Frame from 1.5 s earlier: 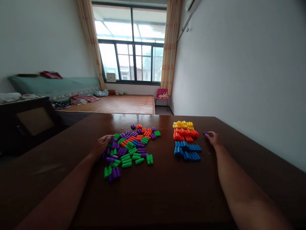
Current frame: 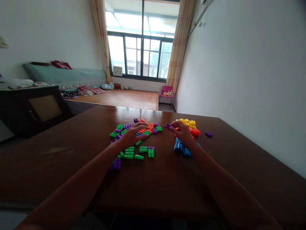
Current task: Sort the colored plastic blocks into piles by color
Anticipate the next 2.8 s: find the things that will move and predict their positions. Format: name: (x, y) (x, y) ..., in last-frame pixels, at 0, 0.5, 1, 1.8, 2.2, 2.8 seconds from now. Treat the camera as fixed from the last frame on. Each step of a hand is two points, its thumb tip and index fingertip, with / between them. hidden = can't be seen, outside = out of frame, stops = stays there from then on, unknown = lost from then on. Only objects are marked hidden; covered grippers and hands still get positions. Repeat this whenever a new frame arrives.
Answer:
purple plastic block: (169, 127) (219, 136) (214, 135) stops
narrow green plastic block: (139, 157) (139, 157) (137, 163) (144, 144) (144, 144) hidden
left hand: (147, 135)/(149, 129) (113, 121)/(113, 119) (140, 164)/(145, 158) (122, 133)/(124, 132) (123, 136)/(124, 134) (152, 136)/(151, 133)
right hand: (172, 127)/(173, 126) (219, 132)/(221, 132) (218, 136)/(220, 133) (221, 136)/(222, 133) (223, 132)/(225, 127) (155, 140)/(152, 136)

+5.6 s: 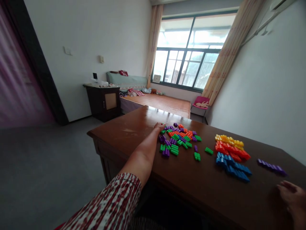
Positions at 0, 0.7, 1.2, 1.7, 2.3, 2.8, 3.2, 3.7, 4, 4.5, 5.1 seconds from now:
purple plastic block: (175, 125) (175, 125) (175, 124) (183, 121) (236, 140) (265, 165) (265, 166) hidden hidden hidden (261, 165)
purple plastic block: hidden hidden hidden hidden hidden hidden hidden hidden hidden (179, 136) (190, 132)

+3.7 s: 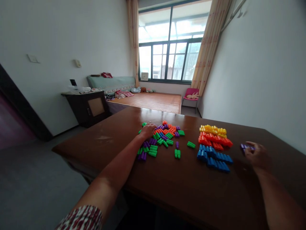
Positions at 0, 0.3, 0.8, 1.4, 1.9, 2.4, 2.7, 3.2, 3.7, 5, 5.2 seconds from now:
purple plastic block: hidden hidden (155, 137) (165, 133) (198, 124) (267, 157) (257, 154) (254, 153) hidden (254, 154) (254, 154)
left hand: (154, 130)/(157, 129) (159, 137)/(162, 136) (154, 140)/(157, 137) (164, 133)/(164, 132) (160, 127)/(161, 127) (155, 125)/(155, 124) (155, 125)/(154, 123) (151, 122)/(150, 121) (152, 135)/(154, 132) (173, 138)/(171, 134) (176, 141)/(174, 136)
right hand: (248, 147)/(246, 142) (248, 147)/(245, 143) (244, 147)/(242, 143) (181, 135)/(178, 129) (198, 128)/(199, 123) (267, 155)/(273, 156) (260, 154)/(264, 156) (259, 153)/(260, 153) (256, 149)/(256, 144) (181, 141)/(180, 135) (178, 140)/(178, 136)

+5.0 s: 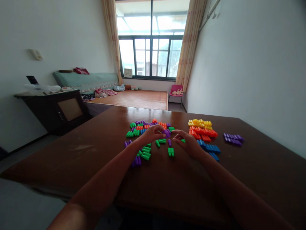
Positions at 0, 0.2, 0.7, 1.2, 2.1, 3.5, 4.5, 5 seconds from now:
purple plastic block: (167, 133) (169, 135) (247, 141) (243, 144) hidden (240, 143) stops
purple plastic block: hidden hidden hidden hidden (135, 130) (257, 143) (245, 145) (247, 146)
left hand: (166, 137)/(164, 133) (169, 141)/(167, 136) (151, 126)/(149, 125) (131, 120)/(131, 118) (138, 133)/(139, 128) (144, 123)/(143, 122) (142, 121)/(143, 120) (153, 126)/(153, 123)
right hand: (175, 140)/(173, 133) (172, 139)/(171, 135) (250, 142)/(252, 142) (251, 144)/(250, 141) (242, 141)/(242, 135) (259, 145)/(263, 145) (256, 144)/(256, 142) (251, 141)/(252, 136)

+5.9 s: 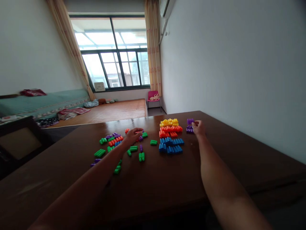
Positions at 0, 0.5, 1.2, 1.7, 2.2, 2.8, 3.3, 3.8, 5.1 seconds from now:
purple plastic block: (191, 121) (190, 128) hidden hidden hidden hidden hidden hidden hidden
purple plastic block: hidden hidden hidden hidden (119, 134) (152, 133) (199, 126) hidden hidden
left hand: (145, 133)/(143, 131) (111, 140)/(112, 138) (100, 141)/(101, 139) unknown
right hand: (192, 123)/(193, 122) (192, 128)/(194, 129) (190, 126)/(191, 124) (191, 125)/(189, 122) (189, 125)/(187, 122) (155, 133)/(154, 130) (199, 126)/(200, 126) unknown

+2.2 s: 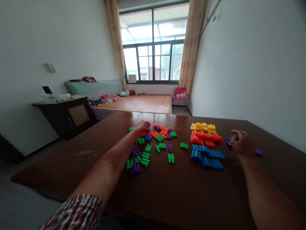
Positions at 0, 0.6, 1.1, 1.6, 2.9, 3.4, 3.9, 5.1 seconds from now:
purple plastic block: (148, 125) (186, 134) (249, 141) hidden hidden hidden hidden hidden
purple plastic block: hidden hidden hidden hidden (193, 132) (255, 145) hidden hidden
purple plastic block: hidden hidden hidden hidden (140, 127) (140, 127) (140, 127) (181, 134)
left hand: (150, 130)/(150, 126) (185, 138)/(184, 132) (173, 135)/(175, 131) (144, 128)/(146, 126) (192, 136)/(191, 131) (170, 135)/(168, 132) (133, 127)/(133, 126) (177, 136)/(181, 132)
right hand: (236, 136)/(232, 132) (191, 136)/(189, 132) (249, 141)/(251, 142) unknown

